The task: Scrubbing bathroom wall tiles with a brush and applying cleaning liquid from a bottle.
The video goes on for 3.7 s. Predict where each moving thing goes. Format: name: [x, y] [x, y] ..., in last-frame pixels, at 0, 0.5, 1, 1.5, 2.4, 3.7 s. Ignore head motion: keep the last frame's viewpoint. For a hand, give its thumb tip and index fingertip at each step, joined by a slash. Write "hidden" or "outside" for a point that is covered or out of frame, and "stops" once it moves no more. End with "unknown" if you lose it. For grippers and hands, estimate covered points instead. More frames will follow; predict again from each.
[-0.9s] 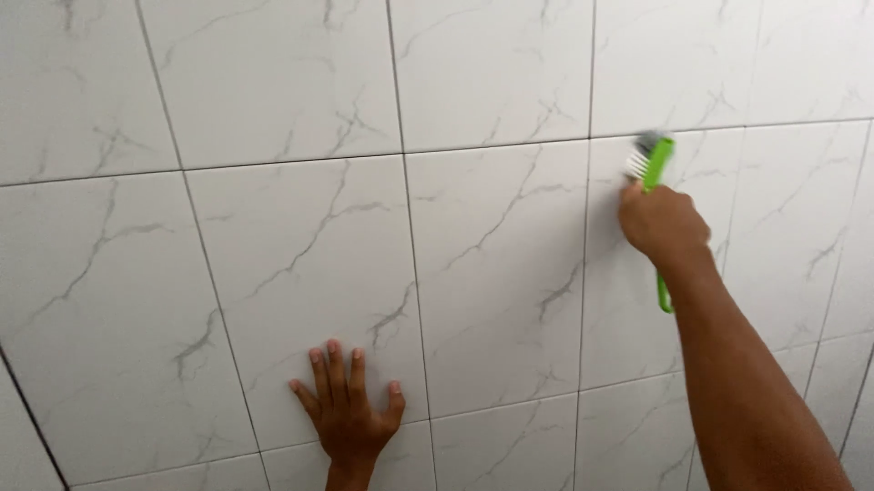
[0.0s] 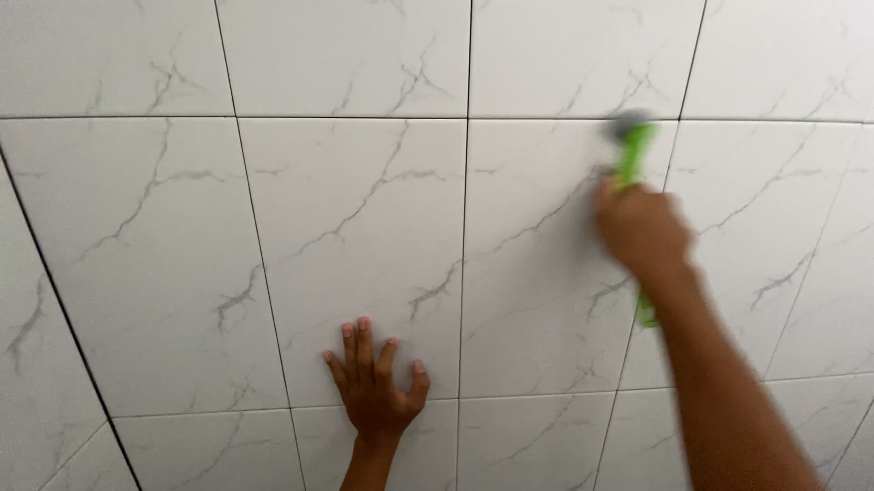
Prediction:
green scrub brush: [632, 198] [457, 296] [430, 335] [493, 416] outside [299, 446]
left hand: [411, 360]/[393, 343] [401, 364]/[376, 348] [359, 376]/[337, 350] [277, 451]/[282, 436] outside [45, 393]/[88, 405]
right hand: [600, 180]/[608, 215] [460, 305]/[481, 318] [439, 356]/[449, 356] [481, 398]/[479, 434] outside [301, 478]/[315, 447]

